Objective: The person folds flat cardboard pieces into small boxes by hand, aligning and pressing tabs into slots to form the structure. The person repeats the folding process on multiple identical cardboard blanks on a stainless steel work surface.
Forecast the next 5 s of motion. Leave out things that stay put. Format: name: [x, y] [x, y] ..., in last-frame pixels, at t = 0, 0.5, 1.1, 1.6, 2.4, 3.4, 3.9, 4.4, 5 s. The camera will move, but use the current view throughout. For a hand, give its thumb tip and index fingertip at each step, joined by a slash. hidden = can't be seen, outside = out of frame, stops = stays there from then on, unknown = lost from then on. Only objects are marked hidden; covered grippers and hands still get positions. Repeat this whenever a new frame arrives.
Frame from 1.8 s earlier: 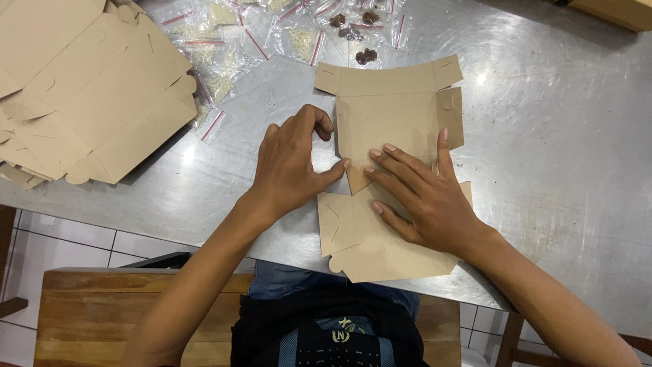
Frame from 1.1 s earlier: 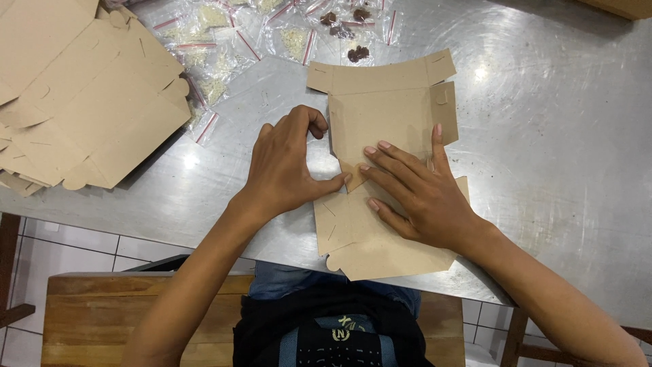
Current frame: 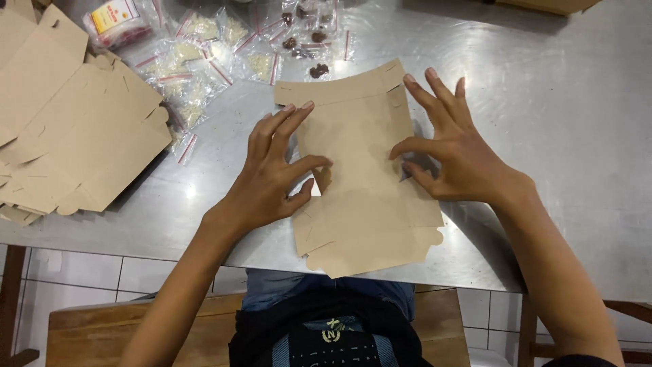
brown die-cut cardboard box blank: [361, 171] [389, 229] [353, 163] [353, 174] stops
left hand: [312, 173]/[325, 164] [306, 200]/[299, 201] [290, 165]/[285, 158] [316, 155]/[307, 150] [381, 217]/[376, 163] [385, 218]/[373, 156] stops
right hand: [407, 165]/[393, 158] [459, 186]/[461, 175] [420, 140]/[422, 136] [416, 161]/[412, 155] [396, 168]/[392, 122] [386, 149]/[392, 105] [396, 168]/[396, 108] [392, 165]/[395, 109] [384, 146]/[392, 111]

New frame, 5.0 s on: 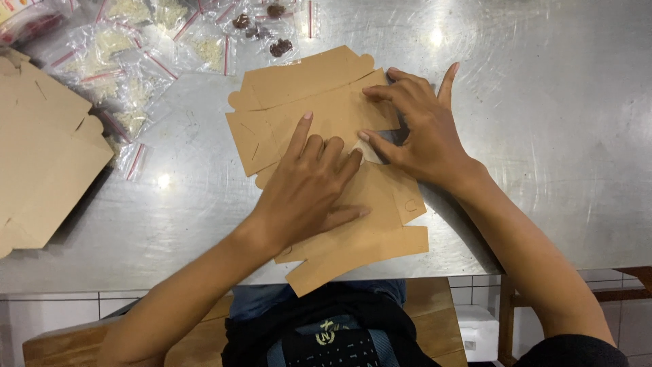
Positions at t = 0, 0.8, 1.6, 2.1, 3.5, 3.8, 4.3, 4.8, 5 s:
left hand: [369, 210]/[351, 151] [263, 194]/[244, 183] [260, 194]/[254, 181] [282, 206]/[286, 180] [284, 178]/[274, 135] [282, 167]/[273, 132] [281, 167]/[274, 130] [286, 191]/[278, 134] [286, 193]/[279, 136]
right hand: [361, 136]/[367, 96] [366, 143]/[341, 146] [366, 144]/[334, 142] [354, 147]/[313, 155] [320, 185]/[295, 173] stops

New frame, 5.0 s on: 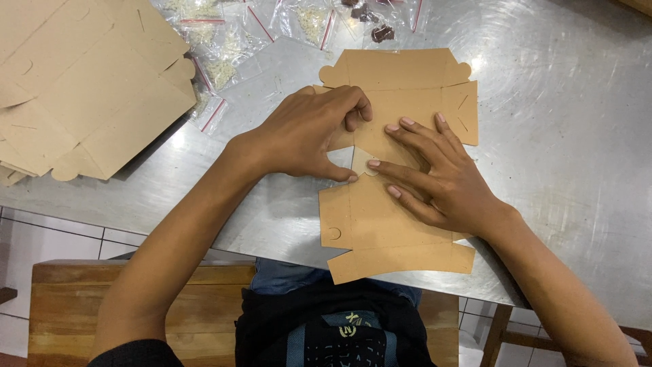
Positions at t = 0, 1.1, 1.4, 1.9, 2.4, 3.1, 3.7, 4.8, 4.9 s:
brown die-cut cardboard box blank: [398, 164] [399, 164] [399, 164] [399, 165] [400, 167] [411, 184] [447, 207] [396, 134] [396, 133]
left hand: [354, 183]/[363, 125] [353, 150]/[362, 122] [355, 163]/[362, 123] [352, 181]/[364, 125] [353, 164]/[361, 127] [343, 164]/[366, 164] [359, 162]/[357, 144] [396, 194]/[390, 132] [412, 208]/[413, 138]
right hand: [391, 185]/[373, 166] [391, 185]/[373, 166] [391, 186]/[373, 165] [393, 186]/[372, 165] [447, 178]/[413, 153] [469, 173]/[456, 162] [537, 161]/[521, 142] [442, 151]/[437, 139] [439, 152]/[438, 132]

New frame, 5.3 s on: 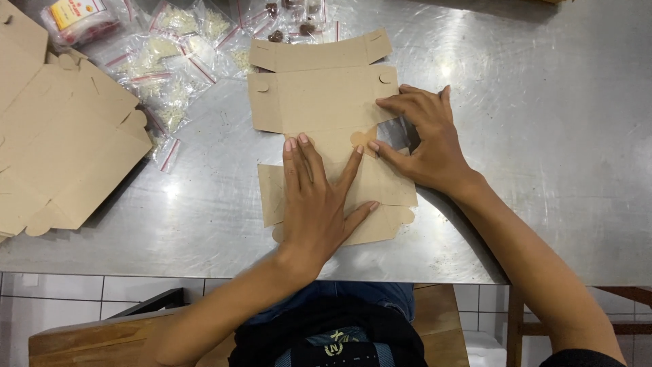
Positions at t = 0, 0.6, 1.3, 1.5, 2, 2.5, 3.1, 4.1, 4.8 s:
left hand: [380, 208]/[360, 147] [380, 206]/[358, 146] [286, 164]/[299, 118] [273, 154]/[291, 120] [293, 155]/[290, 109] [287, 151]/[285, 105] [300, 155]/[298, 121] [376, 240]/[382, 181] [374, 242]/[359, 186]
right hand: [372, 143]/[377, 102] [374, 126]/[378, 98] [356, 155]/[316, 145] [349, 158]/[311, 150] [366, 153]/[308, 146] [368, 156]/[309, 146] [426, 144]/[405, 143] [395, 172]/[371, 118] [373, 201]/[380, 92]

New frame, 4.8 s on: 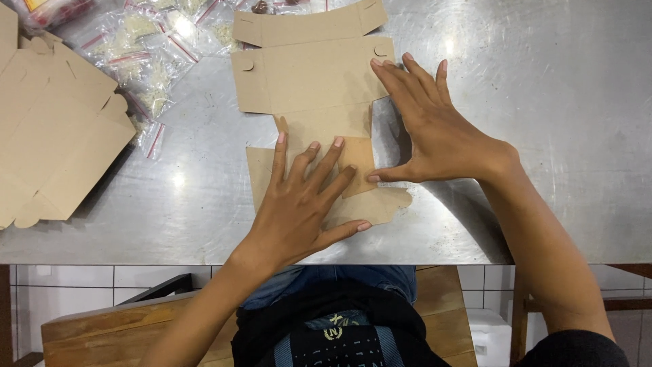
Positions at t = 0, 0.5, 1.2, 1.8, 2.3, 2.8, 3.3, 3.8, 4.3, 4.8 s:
left hand: [370, 226]/[354, 168] [380, 221]/[353, 165] [351, 194]/[350, 168] [352, 195]/[351, 167] [353, 196]/[350, 168] [352, 195]/[351, 169] [353, 195]/[351, 169] [353, 194]/[350, 168] [350, 196]/[349, 168] [280, 203]/[226, 162]
right hand: [370, 183]/[373, 66] [367, 178]/[374, 62] [365, 157]/[377, 56] [365, 192]/[372, 65] [363, 166]/[377, 57] [363, 141]/[379, 54] [365, 182]/[376, 62] [365, 189]/[373, 64] [360, 157]/[372, 56] [360, 134]/[369, 66]

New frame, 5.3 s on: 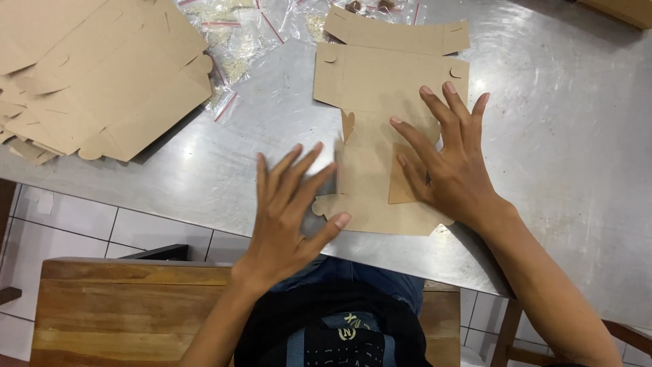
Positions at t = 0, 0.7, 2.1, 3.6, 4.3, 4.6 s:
left hand: [346, 217]/[336, 165] [336, 166]/[332, 148] [346, 196]/[336, 113] [346, 194]/[343, 102] [346, 176]/[338, 102] [346, 153]/[337, 102]
right hand: [400, 147]/[394, 121] [395, 151]/[368, 154] stops

